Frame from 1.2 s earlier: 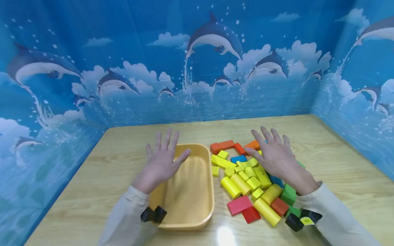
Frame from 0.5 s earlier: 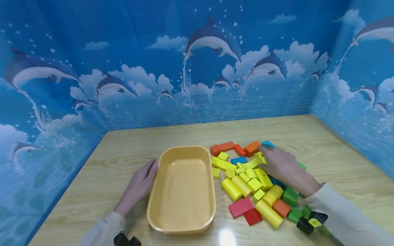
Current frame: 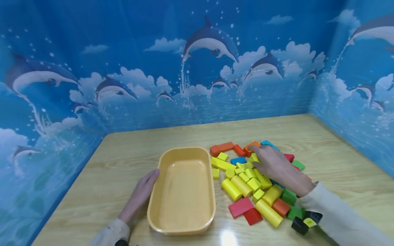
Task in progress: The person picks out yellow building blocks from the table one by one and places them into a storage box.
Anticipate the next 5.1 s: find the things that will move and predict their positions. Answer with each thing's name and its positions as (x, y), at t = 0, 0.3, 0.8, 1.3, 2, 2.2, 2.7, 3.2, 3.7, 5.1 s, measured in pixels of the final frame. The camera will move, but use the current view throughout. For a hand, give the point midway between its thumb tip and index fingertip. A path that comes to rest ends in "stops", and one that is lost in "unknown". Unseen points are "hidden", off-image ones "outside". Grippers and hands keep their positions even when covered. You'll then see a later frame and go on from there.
yellow rectangular block: (254, 159) (228, 162) (189, 185) (178, 210) (188, 220) stops
yellow arch block: hidden (265, 154) (265, 154) (265, 154) (265, 154) (265, 154) (265, 154) (260, 156) (261, 156) (181, 190)
right hand: (250, 157) (223, 162) (183, 188) (172, 215) (184, 194) (211, 168) (258, 157) (259, 155) (261, 154) (186, 188)

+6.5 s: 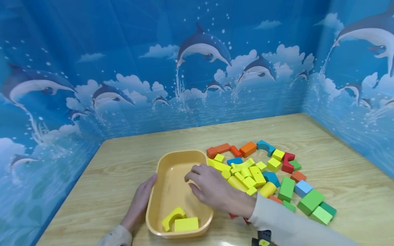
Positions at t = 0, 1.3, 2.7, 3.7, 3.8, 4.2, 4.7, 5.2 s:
right hand: (187, 185) (217, 187) (183, 211) (211, 179) (222, 172) (265, 155) (276, 157) (276, 158)

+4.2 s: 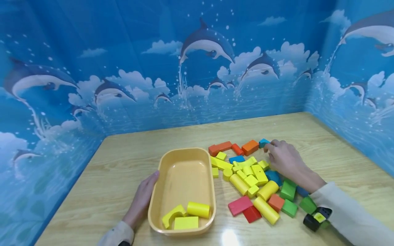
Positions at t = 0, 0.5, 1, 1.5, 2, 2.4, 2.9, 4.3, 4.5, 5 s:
yellow cube block: (281, 154) (281, 155) (279, 152) (267, 145) (229, 150) (194, 181) (184, 194) (185, 208) stops
right hand: (268, 154) (279, 156) (278, 157) (264, 153) (226, 161) (193, 191) (178, 200) (186, 204) (186, 199) (245, 160)

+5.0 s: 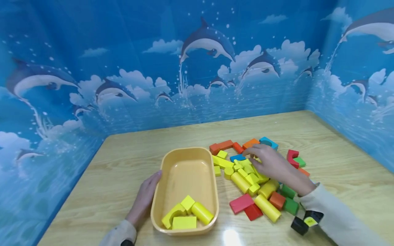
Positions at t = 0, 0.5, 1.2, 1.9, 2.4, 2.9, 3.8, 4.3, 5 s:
yellow cube block: (275, 160) (276, 159) (268, 155) (202, 176) (182, 190) stops
right hand: (246, 159) (271, 159) (263, 152) (196, 176) (178, 189) (182, 194) (223, 163) (259, 169) (253, 174)

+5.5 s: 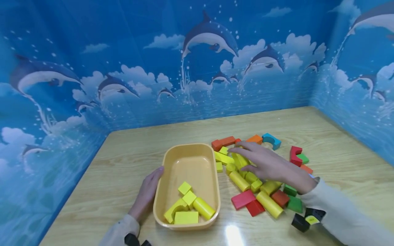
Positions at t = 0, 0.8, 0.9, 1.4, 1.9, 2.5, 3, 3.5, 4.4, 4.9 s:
yellow block with hole: (241, 161) (203, 187) (201, 190) stops
short yellow cylinder block: (250, 166) (250, 166) (250, 166) (250, 166) hidden hidden hidden (241, 165) (234, 164) (207, 170)
right hand: (235, 162) (199, 189) (198, 192) (198, 191) (208, 167) (247, 168) (250, 174) (250, 166) (229, 164) (200, 173)

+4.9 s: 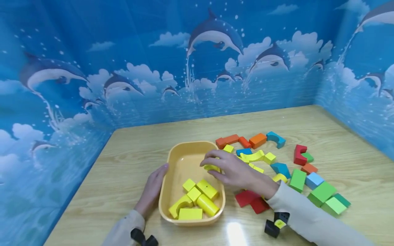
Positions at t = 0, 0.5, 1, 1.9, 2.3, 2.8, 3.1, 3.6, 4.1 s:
short yellow cylinder block: (212, 167) (210, 178) (211, 182) stops
yellow cylinder block: (243, 180) (243, 180) (243, 180) (243, 180) (243, 180) (243, 180) (245, 183) (242, 174) (193, 173)
right hand: (205, 170) (206, 177) (208, 179) (233, 161) (229, 167) (228, 167) (229, 174) (226, 162) (188, 162)

